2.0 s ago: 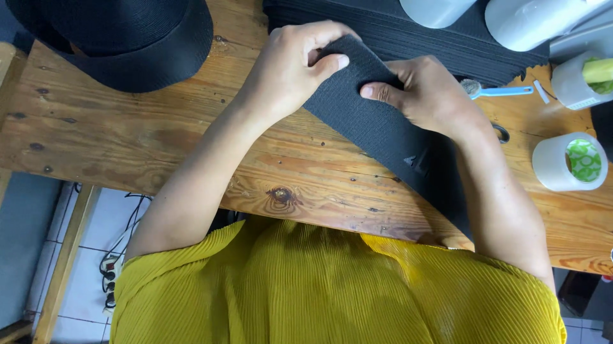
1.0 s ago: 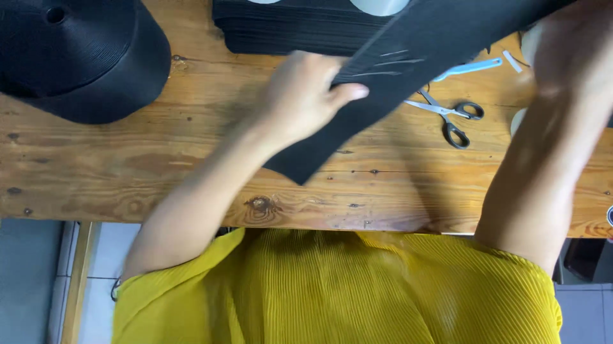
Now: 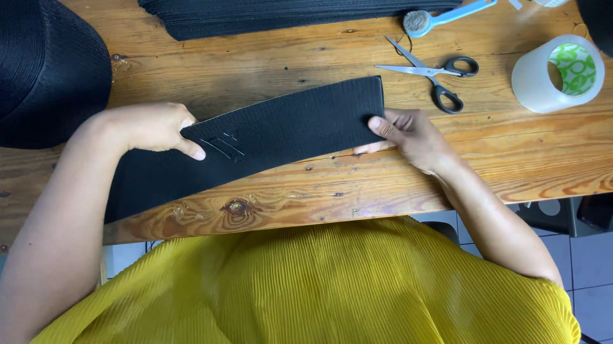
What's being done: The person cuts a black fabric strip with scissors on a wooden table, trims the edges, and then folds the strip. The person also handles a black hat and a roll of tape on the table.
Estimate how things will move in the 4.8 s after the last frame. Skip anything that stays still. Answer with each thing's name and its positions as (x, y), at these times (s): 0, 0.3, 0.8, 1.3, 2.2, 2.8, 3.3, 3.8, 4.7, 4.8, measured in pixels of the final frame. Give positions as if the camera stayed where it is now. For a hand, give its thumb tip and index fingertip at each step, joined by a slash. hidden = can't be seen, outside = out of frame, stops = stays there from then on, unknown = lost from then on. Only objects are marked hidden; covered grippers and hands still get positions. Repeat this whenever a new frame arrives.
black fabric strip with logo: (226, 148) (223, 147) (229, 151) (216, 150) (215, 149) (214, 148) (215, 143) (216, 141) (219, 137) (220, 137)
left hand: (203, 157)/(176, 150) (198, 157)/(172, 143) (238, 135)/(248, 89) (363, 85)/(341, 98) (363, 86)/(345, 102) (359, 89)/(338, 100) (361, 86)/(324, 97) (360, 83)/(348, 94) (359, 79)/(339, 90) (358, 79)/(339, 88)
right hand: (371, 121)/(359, 132) (367, 124)/(357, 137) (366, 130)/(359, 146) (363, 132)/(354, 146) (363, 129)/(360, 146) (364, 130)/(357, 144) (391, 114)/(367, 120) (369, 126)/(375, 139) (371, 135)/(373, 140) (371, 136)/(377, 141)

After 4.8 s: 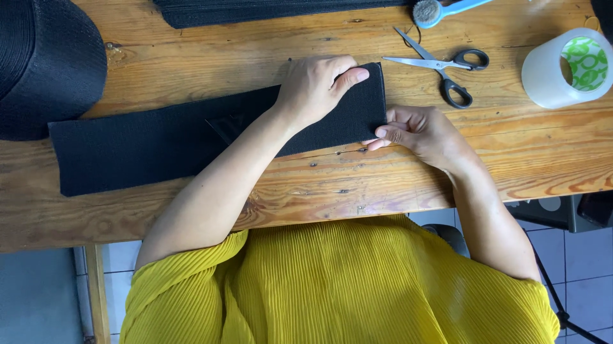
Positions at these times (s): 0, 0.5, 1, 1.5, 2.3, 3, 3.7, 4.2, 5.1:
black fabric strip with logo: (221, 131) (223, 131) (231, 132) (313, 116) (357, 79) (363, 76) stops
left hand: (366, 71)/(345, 81) (368, 74)/(352, 84) (375, 82)/(347, 91) (284, 107)/(276, 96) (209, 85)/(216, 67) (201, 77)/(193, 87) (200, 72)/(199, 75) (201, 72)/(195, 81) (200, 77)/(191, 80)
right hand: (378, 132)/(384, 137) (377, 128)/(383, 134) (374, 106)/(378, 116) (452, 89)/(447, 88) (501, 58)/(496, 47) (506, 56)/(505, 58) stops

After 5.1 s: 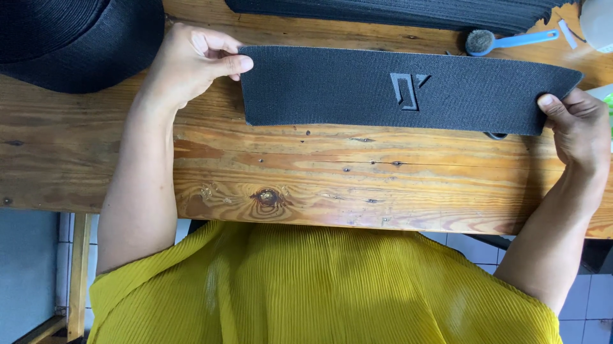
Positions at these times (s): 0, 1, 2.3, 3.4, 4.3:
black fabric strip with logo: (408, 91) (408, 90) (395, 90) (400, 85) (405, 86)
left hand: (251, 65)/(243, 66) (251, 64)/(245, 56) (239, 58)/(233, 56) (247, 49)/(248, 40) (244, 76)/(266, 49)
right hand: (543, 97)/(541, 96) (542, 99)/(541, 93) (532, 100)/(529, 86) (533, 96)/(529, 85) (539, 96)/(536, 92)

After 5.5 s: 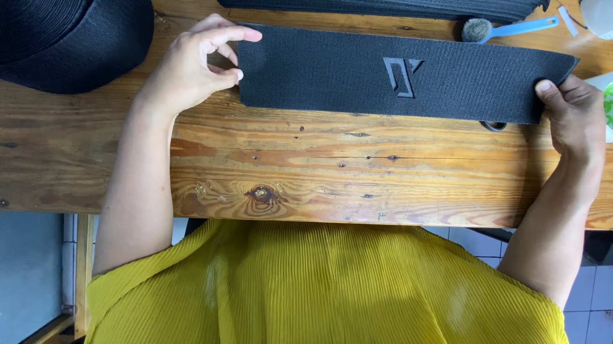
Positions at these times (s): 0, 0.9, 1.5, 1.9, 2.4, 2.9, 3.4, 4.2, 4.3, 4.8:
black fabric strip with logo: (402, 76) (405, 72) (406, 71) (407, 71) (407, 73) (407, 69) stops
left hand: (238, 75)/(260, 40) (240, 76)/(262, 52) (243, 78)/(262, 50) (244, 80)/(262, 53) (247, 71)/(264, 53) (248, 65)/(235, 37) (249, 58)/(238, 36) (249, 53)/(253, 40) (250, 54)/(253, 40) (252, 57)/(231, 29)
right hand: (541, 83)/(536, 82) (543, 81)/(549, 98) (547, 79)/(547, 95) (545, 80)/(548, 94) (545, 81)/(539, 78) (544, 80)/(539, 76) (544, 79)/(539, 78) (548, 79)/(549, 95) stops

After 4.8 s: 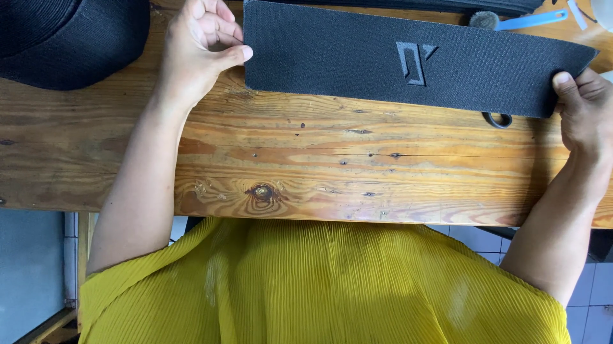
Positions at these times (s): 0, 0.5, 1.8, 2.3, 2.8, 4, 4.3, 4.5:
black fabric strip with logo: (415, 63) (416, 64) (404, 71) (309, 117) (290, 125) (263, 126) stops
left hand: (252, 52)/(230, 23) (252, 53)/(230, 25) (236, 69)/(217, 40) (147, 123)/(127, 101) (308, 103)/(314, 67) (412, 107)/(397, 97) stops
right hand: (559, 73)/(557, 87) (559, 72)/(555, 81) (553, 77)/(557, 94) (461, 110)/(452, 114) (428, 120)/(421, 128) (411, 121)/(404, 126) stops

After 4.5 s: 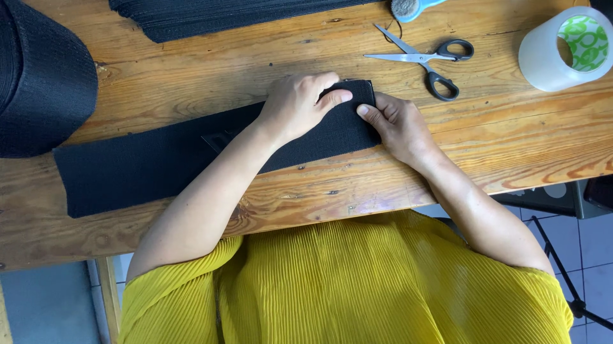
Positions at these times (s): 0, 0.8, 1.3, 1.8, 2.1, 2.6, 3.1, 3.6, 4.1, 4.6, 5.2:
black fabric strip with logo: (216, 144) (209, 139) (207, 141) (206, 141) (206, 140) (207, 139) (208, 138) (210, 135) (210, 135) (207, 134) (201, 134)
black-handled scissors: (420, 58) (420, 58) (420, 58) (420, 58) (420, 58) (420, 58) (420, 58) (432, 45) (431, 43) (422, 64) (409, 44)
left hand: (348, 94)/(336, 87) (344, 86)/(327, 87) (342, 83)/(323, 86) (339, 79)/(322, 79) (340, 80)/(323, 80) (345, 87)/(327, 72) (344, 87)/(327, 69) (342, 89)/(324, 70) (338, 85)/(321, 78) (336, 82)/(318, 79) (337, 72)/(317, 67)
right hand: (363, 107)/(359, 115) (376, 109)/(370, 125) (406, 91)/(409, 83) (426, 76)/(423, 67) (357, 120)/(365, 121) (355, 116)/(365, 133) (440, 74)/(436, 51) (442, 75)/(437, 61) (439, 96)/(454, 54) (432, 118)/(426, 109) (383, 104)/(392, 89)

